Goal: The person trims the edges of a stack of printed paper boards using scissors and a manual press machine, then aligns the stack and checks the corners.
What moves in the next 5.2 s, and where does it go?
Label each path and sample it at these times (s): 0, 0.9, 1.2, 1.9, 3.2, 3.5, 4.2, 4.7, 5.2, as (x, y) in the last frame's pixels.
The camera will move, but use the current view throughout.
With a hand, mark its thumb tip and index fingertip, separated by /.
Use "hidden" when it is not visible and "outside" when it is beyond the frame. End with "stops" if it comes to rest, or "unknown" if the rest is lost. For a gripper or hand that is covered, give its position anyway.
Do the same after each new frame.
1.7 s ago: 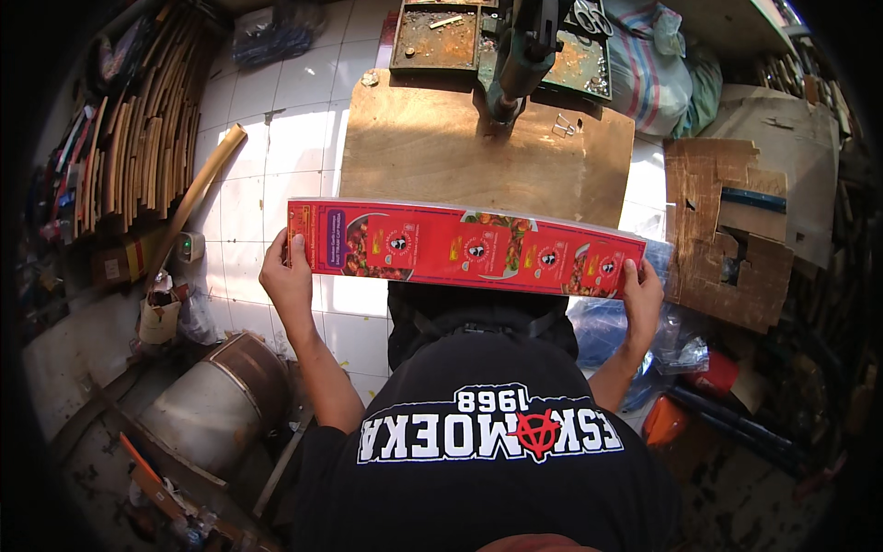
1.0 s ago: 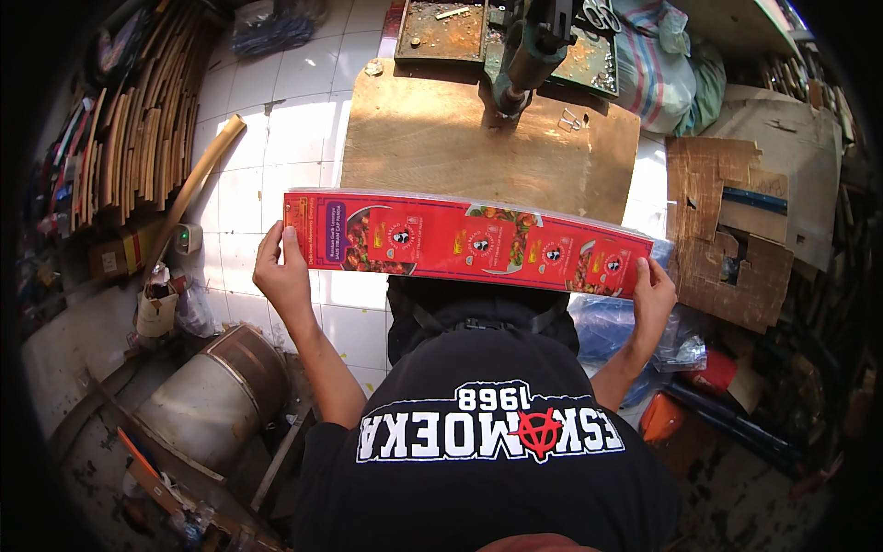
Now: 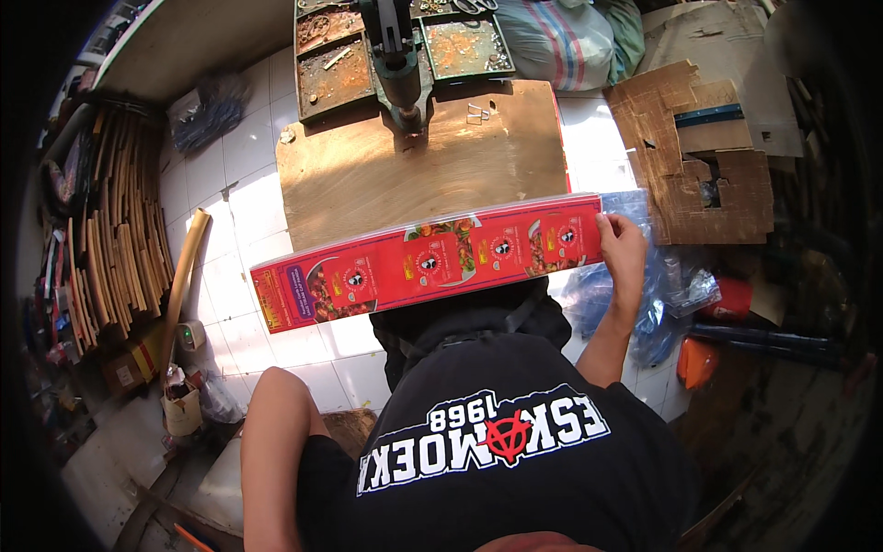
stack of red printed boards: (435, 259) (437, 259) (432, 260) (424, 261) (380, 285) stops
red printed board with eyelet: hidden hidden hidden hidden (440, 234) (458, 226) (474, 226) (424, 249) (447, 255)
left hand: outside outside outside (222, 408)/(243, 394) (247, 272)/(250, 264) (263, 255)/(268, 246) (307, 259)/(301, 226) (255, 285)/(251, 246) (305, 238)/(320, 196)

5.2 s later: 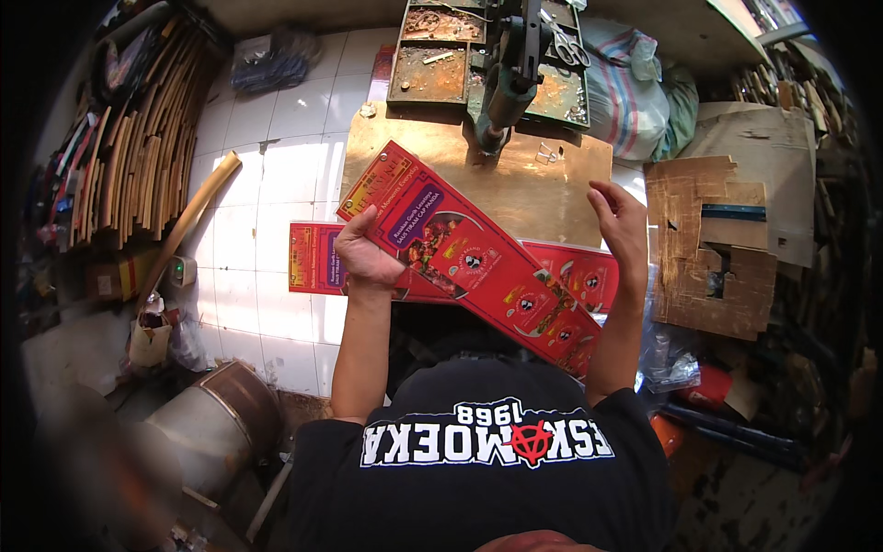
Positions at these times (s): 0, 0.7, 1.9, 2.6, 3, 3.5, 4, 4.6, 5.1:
red printed board with eyelet: (490, 269) (500, 287) (510, 296) (495, 283) stops
small metal hooks: (548, 153) (542, 173) (495, 236) (502, 223) (497, 220) (504, 223) (495, 216) stops
left hand: (363, 211)/(388, 177) (408, 243)/(438, 189) (461, 227)/(483, 211) (470, 238)/(486, 212) stops
right hand: (592, 192)/(594, 183) (538, 173)/(532, 178) (492, 238)/(488, 229) (499, 223)/(504, 215) (498, 219)/(500, 211) (500, 222)/(504, 217) (499, 218)/(503, 211) (499, 217)/(499, 209) (496, 220)/(495, 212)

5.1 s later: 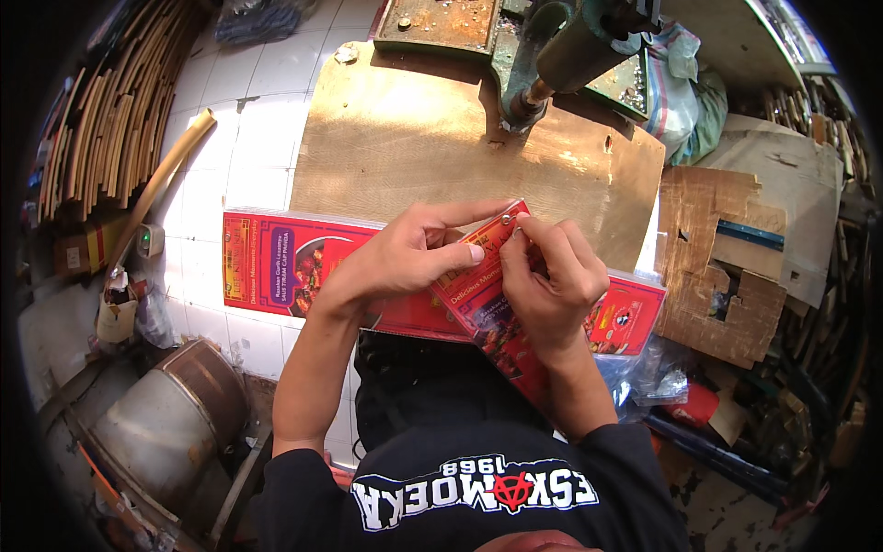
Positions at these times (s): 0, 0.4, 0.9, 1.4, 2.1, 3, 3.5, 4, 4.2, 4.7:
red printed board with eyelet: (504, 320) (505, 330) (518, 325) (519, 327) (515, 332) (519, 337) (524, 334) stops
small metal hooks: (515, 224) (505, 223) (546, 225) (545, 233) (530, 241) (511, 227) (541, 263) (530, 251) stops
left hand: (483, 252)/(509, 207) (481, 257)/(509, 207) (482, 255)/(503, 217) (480, 258)/(492, 224) (483, 255)/(500, 222) (480, 255)/(505, 216) (476, 259)/(500, 221) (498, 413)/(413, 456) (492, 487)/(381, 546) outside
right hand: (522, 231)/(524, 221) (514, 234)/(514, 223) (533, 229)/(540, 219) (534, 242)/(552, 223) (527, 244)/(540, 225) (529, 253)/(521, 222) (532, 279)/(534, 253) (527, 272)/(524, 243) stops

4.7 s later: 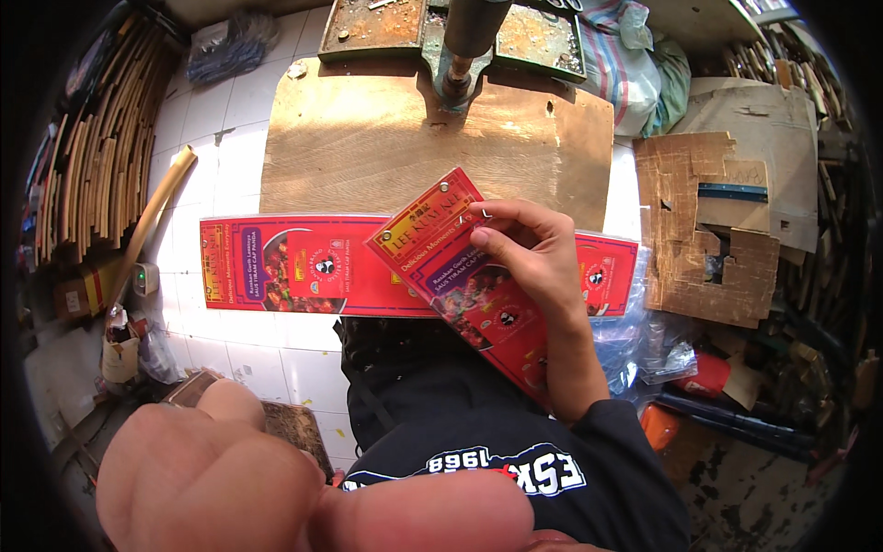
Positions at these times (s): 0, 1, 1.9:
left hand: outside/(178, 455) (405, 253)/(388, 226) (433, 190)/(453, 185)
right hand: (475, 235)/(470, 206) (478, 237)/(476, 206) (479, 200)/(476, 178)

